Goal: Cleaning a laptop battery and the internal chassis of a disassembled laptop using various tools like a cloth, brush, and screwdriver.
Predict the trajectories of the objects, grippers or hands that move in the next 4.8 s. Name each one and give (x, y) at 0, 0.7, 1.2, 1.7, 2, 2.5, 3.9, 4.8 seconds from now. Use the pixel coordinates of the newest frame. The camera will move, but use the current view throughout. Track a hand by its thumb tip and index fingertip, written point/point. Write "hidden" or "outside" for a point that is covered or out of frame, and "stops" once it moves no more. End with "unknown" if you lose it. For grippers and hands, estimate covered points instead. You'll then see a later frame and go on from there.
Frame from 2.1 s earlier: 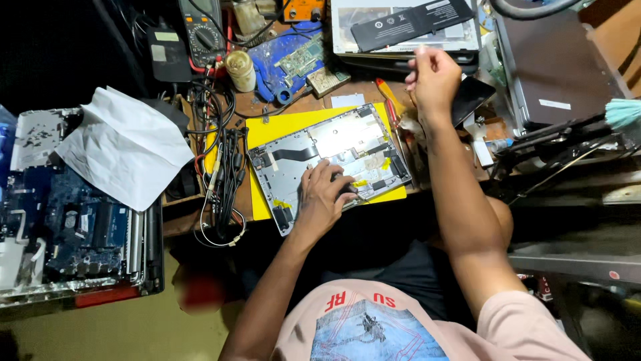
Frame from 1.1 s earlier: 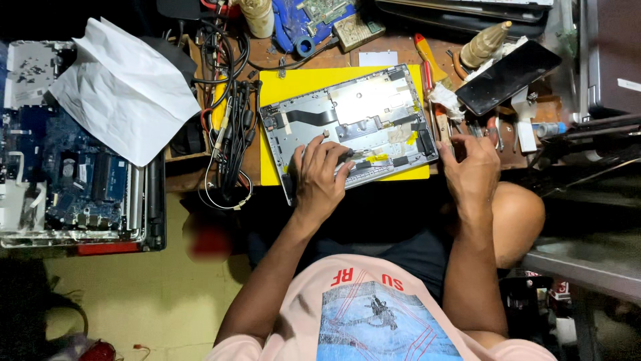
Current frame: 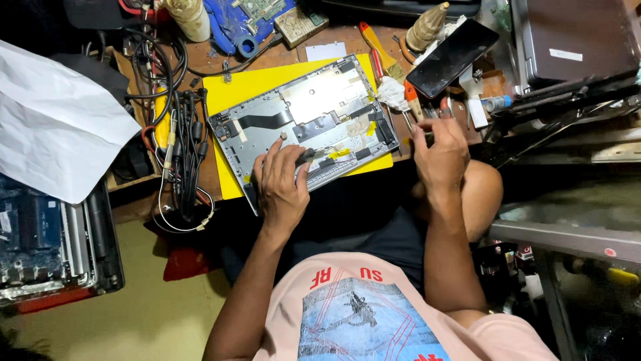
dark-handled screwdriver: (306, 154) (307, 157) (341, 112) (402, 98) (392, 90) (376, 90) (358, 85) (360, 82)
left hand: (310, 161)/(304, 150) (308, 161)/(304, 153) (302, 160)/(290, 141) (323, 136)/(321, 125) (339, 131)/(333, 106) (340, 125)/(340, 106) stops
right hand: (415, 129)/(422, 126) (318, 160)/(316, 149) (333, 130)/(338, 126) (384, 100)/(390, 86) (376, 92)/(425, 65) (362, 94)/(392, 66) (384, 92)/(348, 63) (380, 90)/(356, 51)

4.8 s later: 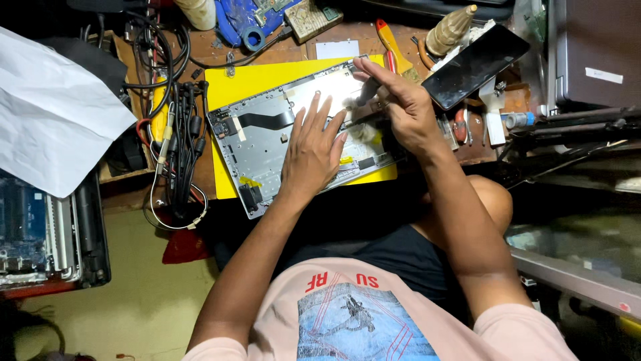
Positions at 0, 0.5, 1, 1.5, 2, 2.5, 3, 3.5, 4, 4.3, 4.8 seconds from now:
dark-handled screwdriver: (367, 92) (367, 95) (368, 93) (365, 93) (368, 92) (365, 93) (369, 90) (399, 73) (404, 71) (409, 69) (399, 75)
left hand: (344, 137)/(345, 112) (342, 136)/(345, 111) (368, 102)/(362, 99) (362, 110)/(358, 99) (365, 111)/(356, 82) (368, 102)/(363, 81) (326, 73)/(348, 74) (351, 111)/(353, 100) (347, 112)/(347, 110) (350, 105)/(349, 111) (347, 104)/(349, 107)
right hand: (388, 102)/(365, 60) (389, 97)/(368, 61) (366, 105)/(365, 71) (375, 88)/(365, 66) (374, 89)/(367, 62) (388, 106)/(366, 63) (361, 99)/(367, 66) (399, 73)/(423, 36) (404, 70)/(426, 36) (410, 66)/(431, 36) (391, 83)/(402, 49)

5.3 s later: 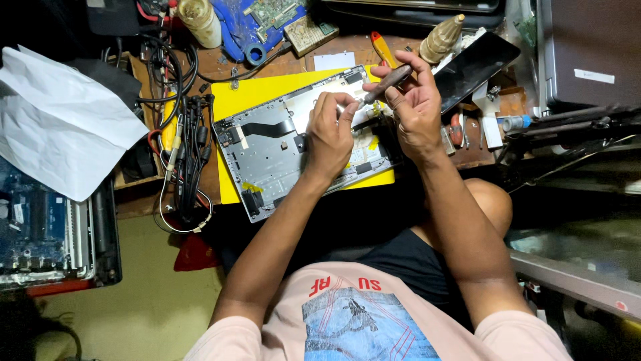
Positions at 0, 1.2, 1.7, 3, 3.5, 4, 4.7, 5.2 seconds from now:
dark-handled screwdriver: (387, 83) (384, 85) (376, 94) (376, 94) (377, 92) (377, 93) (377, 95) (381, 90)
left hand: (353, 104)/(351, 106) (348, 126)/(350, 114) (348, 124)/(351, 113) (373, 99)/(369, 98) (366, 104)/(378, 98) (379, 96)/(364, 98) (379, 113)/(368, 100) (367, 123)/(360, 100)
right hand: (383, 88)/(397, 56) (387, 90)/(384, 62) (389, 108)/(370, 78) (372, 102)/(371, 72) (393, 107)/(373, 66) (376, 91)/(370, 71) (369, 98)/(371, 72) (390, 103)/(375, 58)

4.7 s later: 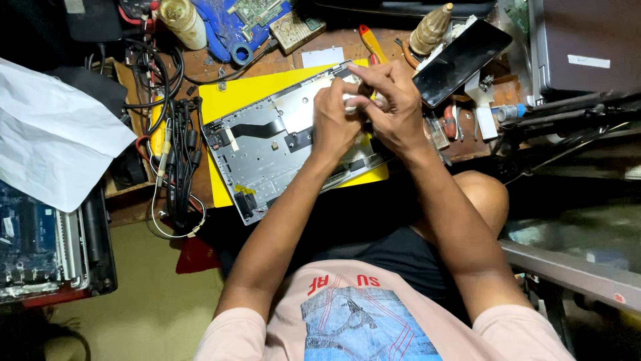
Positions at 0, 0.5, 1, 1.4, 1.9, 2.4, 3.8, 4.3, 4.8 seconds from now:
dark-handled screwdriver: (365, 90) (367, 86) (376, 74) (388, 68) (386, 65) (368, 61) (343, 61) (349, 60) (351, 55)
left hand: (368, 108)/(356, 96) (357, 120)/(349, 97) (353, 113)/(348, 104) (345, 104)/(346, 103) (335, 104)/(336, 86) (338, 114)/(330, 89) (315, 125)/(312, 96) (379, 117)/(371, 97) (326, 120)/(334, 106)
right hand: (355, 95)/(356, 67) (377, 98)/(358, 53) (372, 80)/(379, 40) (384, 67)/(404, 31) (380, 66)/(397, 35) (367, 63)/(370, 41) (338, 67)/(336, 32) (352, 51)/(341, 25) (359, 47)/(347, 21)

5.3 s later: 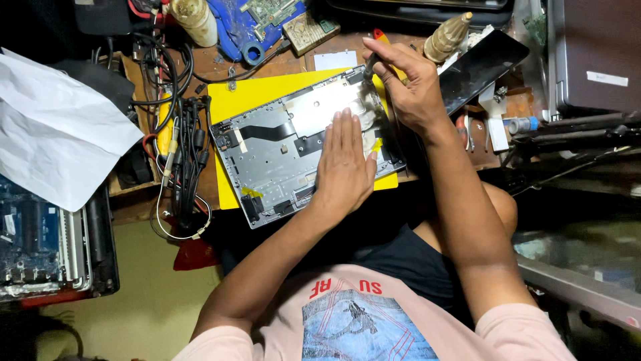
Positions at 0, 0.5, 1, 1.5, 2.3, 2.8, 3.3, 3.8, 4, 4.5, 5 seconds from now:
left hand: (375, 153)/(357, 116) (383, 157)/(364, 119) (389, 146)/(370, 108) (386, 141)/(362, 103) (367, 139)/(335, 103) (358, 145)/(324, 109) (349, 141)/(311, 108) (348, 140)/(308, 106) (362, 127)/(327, 92) (387, 129)/(358, 88) (393, 131)/(371, 91)
right hand: (376, 63)/(366, 40) (376, 65)/(366, 41) (374, 63)/(364, 40) (377, 68)/(367, 43) (372, 74)/(362, 51) (378, 71)/(369, 49) (380, 65)/(373, 39) (375, 69)/(366, 46) (368, 75)/(358, 50) (366, 74)/(370, 46) (397, 80)/(373, 38)

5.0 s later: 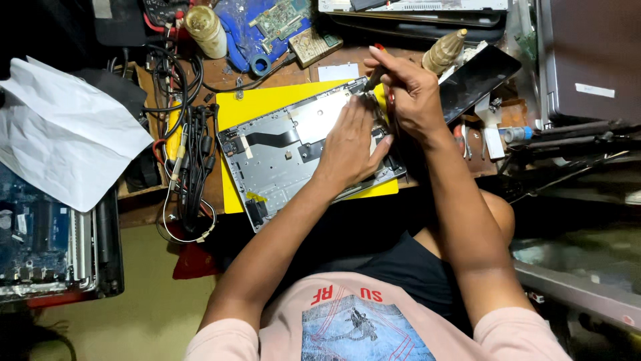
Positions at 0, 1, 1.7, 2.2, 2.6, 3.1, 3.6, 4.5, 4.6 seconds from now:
dark-handled screwdriver: (375, 78) (375, 82) (369, 85) (371, 82) (375, 81) (394, 70) (419, 59) (411, 66) (402, 69)
left hand: (392, 137)/(371, 99) (376, 86)/(387, 80) (373, 89)/(374, 58) (372, 85)/(371, 89) (383, 84)/(370, 87) (359, 76)/(366, 74) (370, 85)/(369, 85) (350, 79)/(357, 75) (327, 87)/(339, 77)
right hand: (396, 89)/(373, 49) (397, 85)/(379, 51) (393, 78)/(378, 49) (381, 78)/(370, 51) (369, 85)/(375, 49) (388, 73)/(396, 41) (420, 54)/(442, 24) (409, 60)/(426, 35) (400, 66)/(415, 39)

